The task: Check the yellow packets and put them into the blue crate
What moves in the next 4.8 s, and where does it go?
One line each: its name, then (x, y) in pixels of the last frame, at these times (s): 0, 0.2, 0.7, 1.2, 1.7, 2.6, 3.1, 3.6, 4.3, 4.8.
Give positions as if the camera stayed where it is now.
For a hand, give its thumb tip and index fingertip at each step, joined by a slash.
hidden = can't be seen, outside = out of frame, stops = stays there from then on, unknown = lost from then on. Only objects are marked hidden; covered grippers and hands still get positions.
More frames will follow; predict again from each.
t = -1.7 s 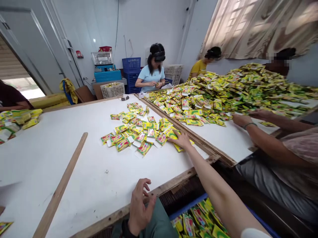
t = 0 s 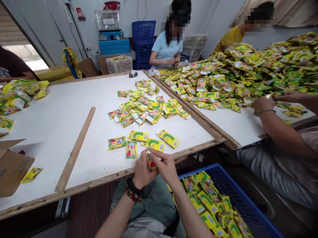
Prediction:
yellow packet: (131, 149) (131, 149) (131, 151) (151, 164) (150, 162) (150, 163) hidden hidden hidden hidden
yellow packet: (117, 143) (117, 143) (117, 143) (117, 143) (117, 143) (117, 143) (140, 160) (144, 156) (147, 163) (145, 162)
left hand: (158, 165)/(149, 151) (157, 163)/(150, 153) (127, 150)/(138, 150) (152, 168)/(147, 151) (156, 166)/(151, 151) (154, 167)/(152, 151) (132, 149)/(141, 149) (151, 158)/(138, 146) (154, 165)/(149, 154) (151, 162)/(147, 157)
right hand: (150, 154)/(146, 148) (146, 159)/(142, 150) (186, 180)/(184, 169) (153, 159)/(147, 153) (149, 162)/(147, 151) (156, 163)/(151, 154) (151, 164)/(151, 151) (150, 163)/(143, 155) (148, 158)/(144, 151) (144, 162)/(139, 152)

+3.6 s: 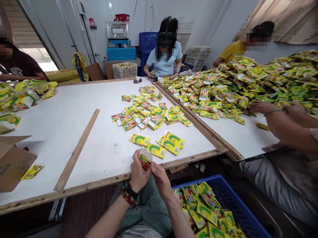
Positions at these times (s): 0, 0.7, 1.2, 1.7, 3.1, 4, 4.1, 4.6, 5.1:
yellow packet: (145, 161) (147, 167) (146, 167) hidden hidden hidden hidden hidden hidden
yellow packet: (156, 151) (156, 151) (156, 151) (154, 150) (148, 164) hidden hidden hidden hidden
yellow packet: (140, 140) (140, 140) (140, 140) (140, 140) (140, 140) (145, 151) (148, 163) stops
left hand: (151, 163)/(139, 150) (154, 171)/(150, 159) (151, 167)/(147, 162) (144, 159)/(145, 158) (153, 168)/(148, 160) (148, 157)/(148, 153) (155, 171)/(152, 164) (152, 170)/(147, 161) (153, 168)/(147, 158)
right hand: (150, 168)/(143, 160) (148, 163)/(144, 156) (144, 166)/(140, 156) (159, 163)/(159, 150) (145, 164)/(142, 155) (162, 169)/(160, 157) (155, 162)/(151, 158) (149, 162)/(145, 154) (147, 161)/(144, 154)

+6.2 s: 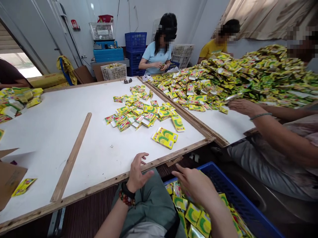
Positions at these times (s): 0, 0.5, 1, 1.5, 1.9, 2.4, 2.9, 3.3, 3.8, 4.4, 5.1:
yellow packet: (163, 140) (147, 145) (145, 159) (146, 161) (147, 159) (141, 158) hidden hidden hidden hidden hidden
yellow packet: (169, 135) (169, 135) (169, 135) (169, 135) (169, 135) (169, 135) (161, 133) (138, 155) (142, 160) (144, 165) hidden
yellow packet: (177, 123) (177, 123) (177, 123) (177, 123) (177, 123) (177, 123) (177, 123) (177, 123) (177, 123) (177, 123) (151, 138)
left hand: (154, 170)/(150, 155) (142, 157)/(133, 146) (149, 163)/(140, 150) (152, 165)/(144, 151) (151, 165)/(145, 153) (148, 164)/(146, 155) (151, 164)/(149, 154) (147, 160)/(134, 145) (150, 164)/(143, 151) (153, 169)/(147, 153) (150, 158)/(139, 144)
right hand: (169, 168)/(168, 163) (146, 149)/(147, 137) (145, 153)/(139, 152) (144, 154)/(140, 149) (143, 160)/(140, 150) (139, 161)/(135, 151) (163, 141)/(165, 131) (143, 156)/(135, 151) (141, 159)/(137, 151) (146, 165)/(141, 158) (156, 134)/(152, 130)

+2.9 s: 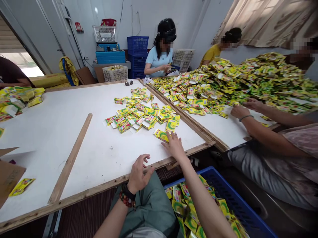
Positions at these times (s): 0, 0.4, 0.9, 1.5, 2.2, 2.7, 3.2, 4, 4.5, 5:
yellow packet: (162, 136) (140, 157) (143, 162) (145, 166) hidden hidden hidden hidden hidden hidden
yellow packet: (171, 126) (171, 126) (171, 126) (171, 126) (152, 141) (146, 161) (144, 161) hidden hidden hidden
yellow packet: hidden hidden hidden hidden (178, 127) (178, 127) (178, 127) (176, 127) (147, 160) (149, 163)
left hand: (152, 167)/(150, 157) (148, 162)/(135, 147) (151, 167)/(144, 153) (154, 172)/(148, 156) (151, 161)/(140, 147) (152, 168)/(144, 155) (152, 168)/(146, 155) (154, 167)/(152, 155) (155, 168)/(143, 149) (154, 168)/(147, 154)
right hand: (165, 144)/(166, 134) (144, 159)/(136, 153) (143, 162)/(138, 154) (147, 168)/(142, 160) (157, 137)/(153, 133) (147, 158)/(145, 150) (145, 157)/(142, 151) (184, 138)/(177, 129) (147, 168)/(144, 154) (148, 163)/(146, 156)

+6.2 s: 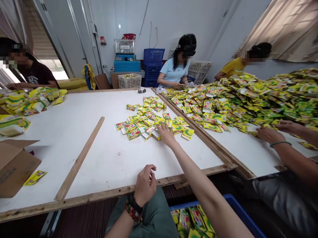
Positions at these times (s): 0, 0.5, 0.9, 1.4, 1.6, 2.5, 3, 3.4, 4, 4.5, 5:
yellow packet: (158, 134) (152, 167) (155, 179) (153, 178) (151, 173) hidden hidden hidden hidden hidden hidden
yellow packet: hidden hidden hidden hidden hidden (168, 152) (168, 152) (168, 152) (160, 173) (152, 174) (154, 177)
left hand: (154, 173)/(157, 170) (155, 173)/(147, 159) (161, 184)/(153, 165) (157, 181)/(149, 168) (157, 179)/(150, 165) (154, 179)/(153, 166) (154, 177)/(156, 165) (160, 184)/(156, 165) (163, 177)/(154, 158) (159, 178)/(148, 164) (159, 179)/(154, 171)
right hand: (165, 138)/(157, 127) (147, 167)/(156, 165) (158, 168)/(159, 174) (152, 171)/(148, 166) (150, 174)/(148, 166) (148, 173)/(142, 164) (150, 172)/(145, 164) (189, 195)/(186, 185) (166, 169)/(160, 156) (155, 172)/(152, 163) (154, 171)/(149, 164)

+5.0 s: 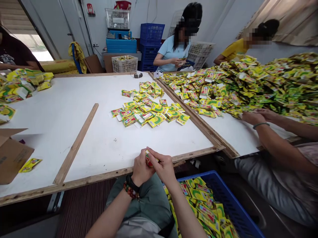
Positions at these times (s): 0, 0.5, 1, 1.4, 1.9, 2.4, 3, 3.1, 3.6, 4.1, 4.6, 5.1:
yellow packet: (150, 159) (140, 162) (140, 167) (178, 188) hidden hidden hidden hidden hidden hidden hidden hidden
yellow packet: (157, 120) (157, 120) (157, 120) (157, 120) (159, 119) (155, 147) (149, 155) (150, 158) (153, 162) (149, 160) (188, 189) hidden
left hand: (155, 161)/(150, 154) (139, 156)/(136, 146) (134, 165)/(137, 155) (167, 182)/(166, 164) (151, 156)/(154, 152) (153, 148)/(150, 139) (152, 158)/(142, 144) (152, 160)/(144, 148) (155, 165)/(151, 156) (153, 162)/(148, 153) (147, 151)/(147, 138) (132, 122)/(129, 117)
right hand: (149, 154)/(145, 148) (148, 165)/(147, 153) (141, 177)/(147, 157) (178, 201)/(181, 182) (165, 120)/(165, 113) (160, 143)/(154, 139) (152, 152)/(150, 151) (153, 151)/(148, 152) (152, 158)/(150, 148) (147, 158)/(143, 149) (182, 176)/(177, 172) (178, 178)/(172, 171)

